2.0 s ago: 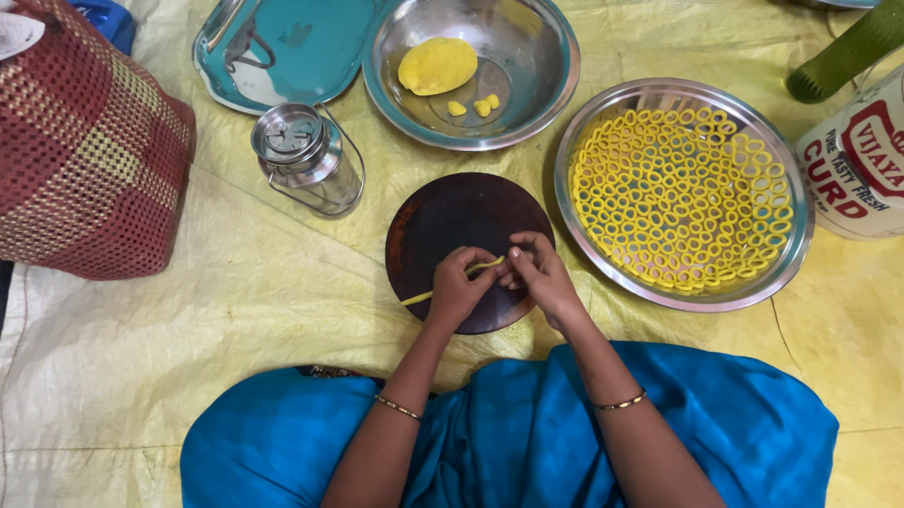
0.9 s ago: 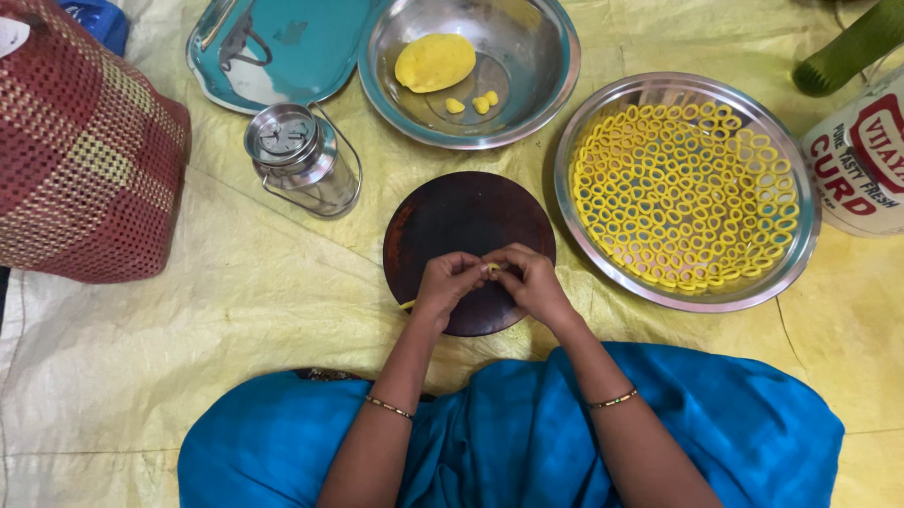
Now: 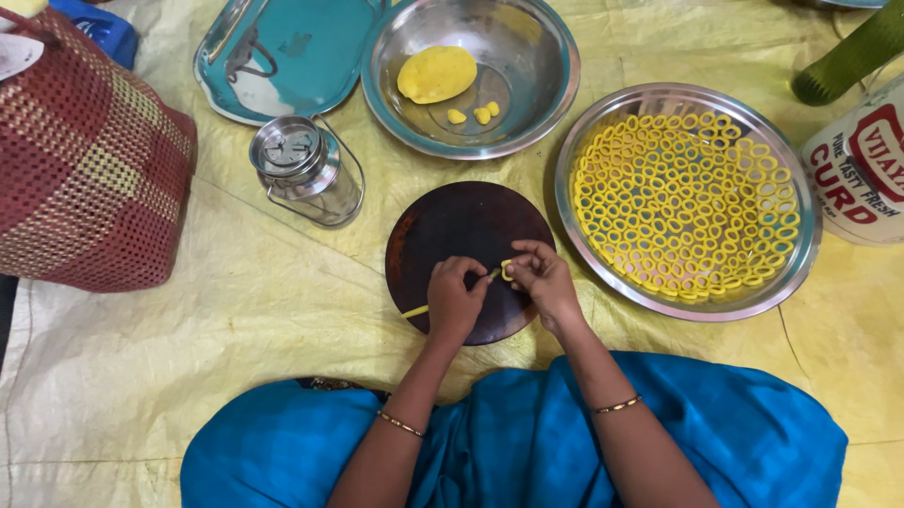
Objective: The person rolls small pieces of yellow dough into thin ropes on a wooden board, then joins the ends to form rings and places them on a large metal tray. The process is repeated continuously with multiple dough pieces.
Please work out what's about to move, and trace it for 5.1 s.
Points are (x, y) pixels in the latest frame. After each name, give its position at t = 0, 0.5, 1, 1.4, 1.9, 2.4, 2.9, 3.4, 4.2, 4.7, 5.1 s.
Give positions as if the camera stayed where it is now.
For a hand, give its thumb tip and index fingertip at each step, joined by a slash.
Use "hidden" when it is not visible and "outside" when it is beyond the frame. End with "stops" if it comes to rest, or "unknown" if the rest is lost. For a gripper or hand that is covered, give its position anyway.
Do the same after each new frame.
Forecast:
yellow dough ring: (508, 270) (504, 278) (510, 289) (499, 292) (493, 284) (507, 289) (508, 294) (501, 281) (501, 281) (506, 255) (522, 262)
left hand: (488, 278)/(480, 273) (499, 281)/(498, 271) (508, 290)/(506, 280) (493, 293)/(499, 293) (483, 279)/(491, 282) (500, 294)/(503, 289) (493, 288)/(505, 285) (498, 295)/(500, 282) (498, 295)/(499, 278) (512, 299)/(508, 261) (535, 311)/(522, 266)
right hand: (510, 269)/(513, 249) (512, 273)/(512, 251) (537, 275)/(535, 252) (543, 278)/(542, 254) (522, 282)/(520, 267) (526, 277)/(518, 264) (523, 279)/(516, 268) (524, 277)/(516, 268) (523, 278)/(516, 267) (532, 268)/(530, 258) (532, 269)/(527, 263)

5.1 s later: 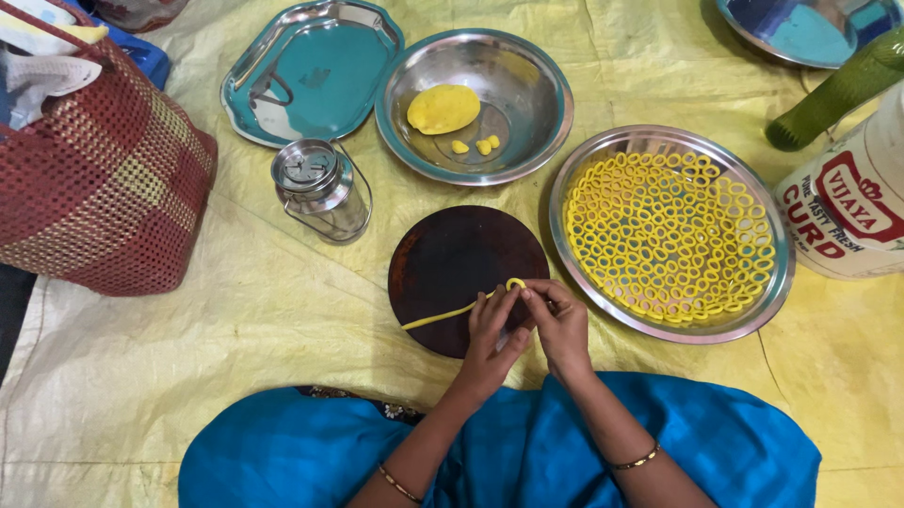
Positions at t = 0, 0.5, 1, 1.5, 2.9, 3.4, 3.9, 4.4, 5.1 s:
yellow dough ring: (516, 286) (503, 305) (497, 312) (496, 315) (487, 306) (490, 305) (490, 302) (492, 295) (507, 302)
left hand: (526, 333)/(515, 290) (495, 312)/(496, 304) (491, 312)/(498, 313) (492, 311)/(496, 315) (480, 302)/(485, 306) (485, 304)/(497, 297) (496, 314)/(490, 305) (495, 309)/(491, 298) (479, 299)/(504, 301)
right hand: (524, 293)/(520, 288) (514, 306)/(507, 297) (512, 312)/(500, 297) (517, 323)/(493, 303) (505, 317)/(492, 295) (518, 308)/(510, 284) (514, 305)/(505, 292) (511, 306)/(503, 297) (525, 308)/(513, 283)

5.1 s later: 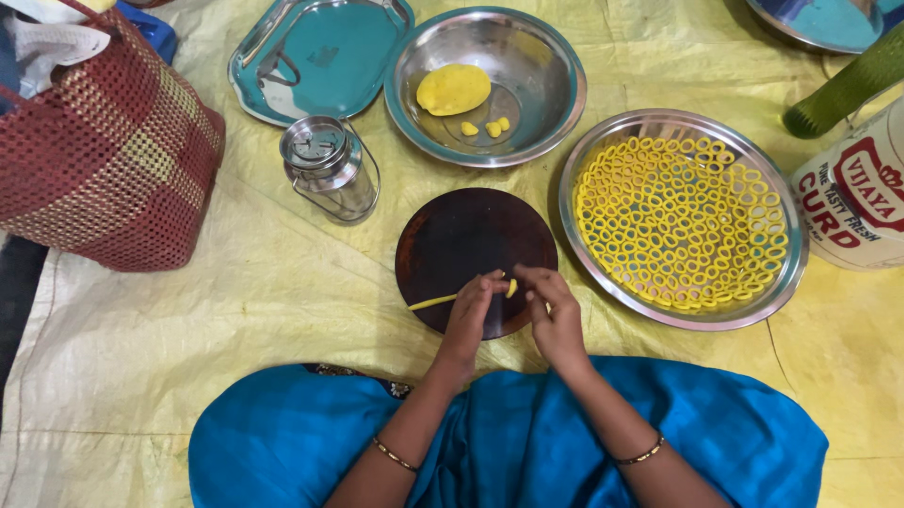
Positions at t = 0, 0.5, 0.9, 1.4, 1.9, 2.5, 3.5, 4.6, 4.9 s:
thin yellow dough rope: (448, 298) (448, 298) (448, 298) (448, 298) (448, 298) (448, 298) (458, 306) (466, 281) (441, 291)
yellow dough ring: (511, 288) (512, 278) (513, 277) (667, 224) (744, 300) (738, 305) hidden hidden hidden
left hand: (483, 285)/(508, 287) (509, 300)/(512, 281) (511, 309)/(508, 285) (496, 295)/(500, 282) (496, 297)/(498, 286) (491, 297)/(496, 286) (439, 310)/(429, 285) (452, 275)/(430, 243) (531, 257)/(513, 216)
right hand: (529, 294)/(518, 269) (520, 289)/(520, 278) (522, 285)/(520, 280) (665, 224)/(665, 217) (741, 308)/(739, 301) (757, 312)/(734, 304) (619, 250)/(615, 231) (539, 250)/(539, 240) (579, 225)/(580, 218)

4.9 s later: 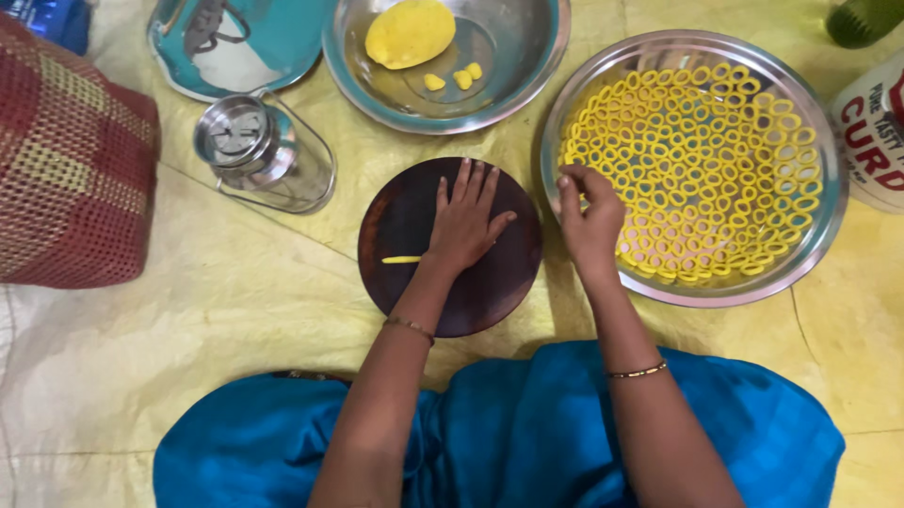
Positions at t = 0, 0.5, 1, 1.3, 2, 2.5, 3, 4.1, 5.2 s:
thin yellow dough rope: (418, 260) (442, 283) (435, 243) (424, 241) (443, 272) (436, 234) (444, 280) (441, 265) (447, 268)
left hand: (514, 216)/(492, 168) (537, 298)/(526, 236) (518, 201)/(498, 147) (515, 227)/(500, 172) (506, 292)/(472, 233) (499, 208)/(463, 155) (503, 326)/(470, 261) (483, 298)/(457, 237) (525, 339)/(496, 277)
right hand: (564, 178)/(566, 169) (542, 189)/(542, 182) (543, 187)/(545, 180) (541, 188)/(541, 181) (534, 190)/(536, 184) (530, 193)/(530, 188) (532, 194)/(530, 188) (521, 198)/(524, 190) (528, 194)/(528, 187)

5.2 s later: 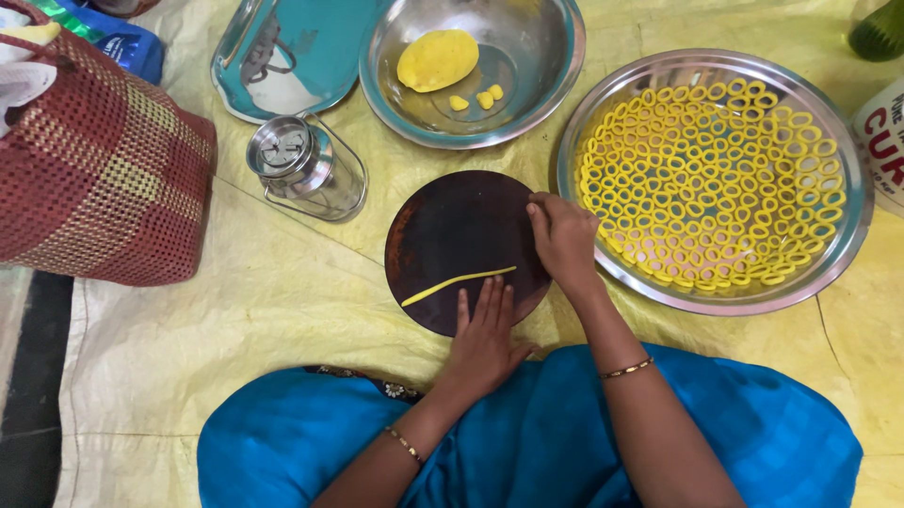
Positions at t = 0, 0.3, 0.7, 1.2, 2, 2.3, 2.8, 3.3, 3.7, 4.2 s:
thin yellow dough rope: (459, 279) (449, 265) (454, 276) (470, 288) (474, 265) (471, 263) (460, 274) (453, 275) (448, 298) (435, 272)
yellow dough ring: hidden hidden hidden hidden hidden hidden hidden (465, 274) (470, 276) (485, 262)
left hand: (535, 348)/(506, 288) (525, 293)/(491, 241) (517, 325)/(488, 271) (468, 299)/(460, 279) (468, 272)/(470, 276) (464, 267)/(468, 265) (467, 274)/(461, 269) (457, 266)/(460, 272) (460, 269)/(466, 274) (458, 275)/(447, 251)
right hand: (533, 208)/(534, 201) (533, 208)/(534, 203) (524, 224)/(526, 219) (514, 280)/(502, 265) (505, 256)/(504, 241) (477, 272)/(476, 251) (482, 252)/(484, 237) (469, 263)/(465, 252) (468, 272)/(465, 266) (490, 256)/(490, 237)

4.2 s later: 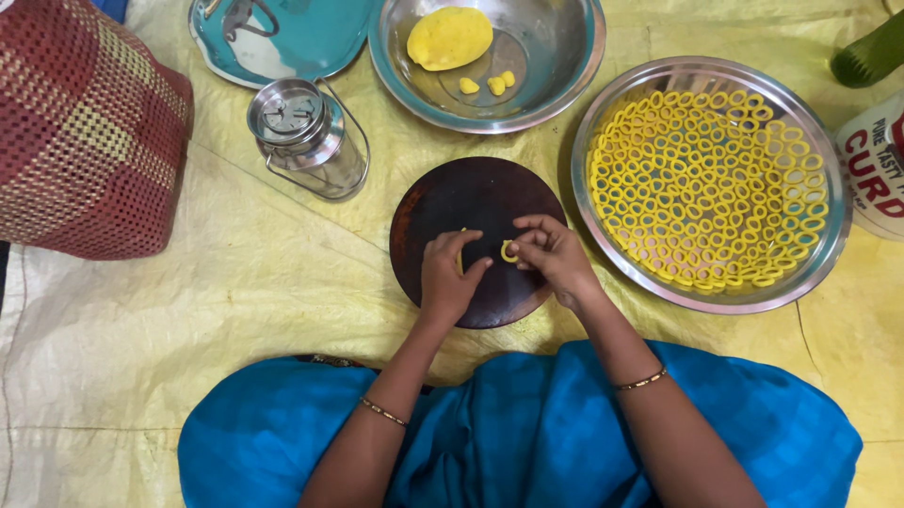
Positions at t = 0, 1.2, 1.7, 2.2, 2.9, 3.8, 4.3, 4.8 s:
yellow dough ring: (510, 251) (499, 258) (502, 271) (477, 263) (476, 264) (469, 255) (473, 251) (473, 248)
left hand: (487, 262)/(478, 236) (495, 258)/(495, 254) (495, 266)/(499, 270) (472, 259)/(480, 260) (476, 280)/(478, 259) (464, 260)/(471, 254) (457, 256)/(472, 250) (471, 267)/(475, 248)
right hand: (517, 245)/(515, 226) (505, 257)/(500, 235) (503, 258)/(499, 243) (527, 254)/(525, 240) (524, 271)/(524, 260) (526, 255)/(519, 257) (522, 260)/(518, 259) (523, 262)/(518, 259)

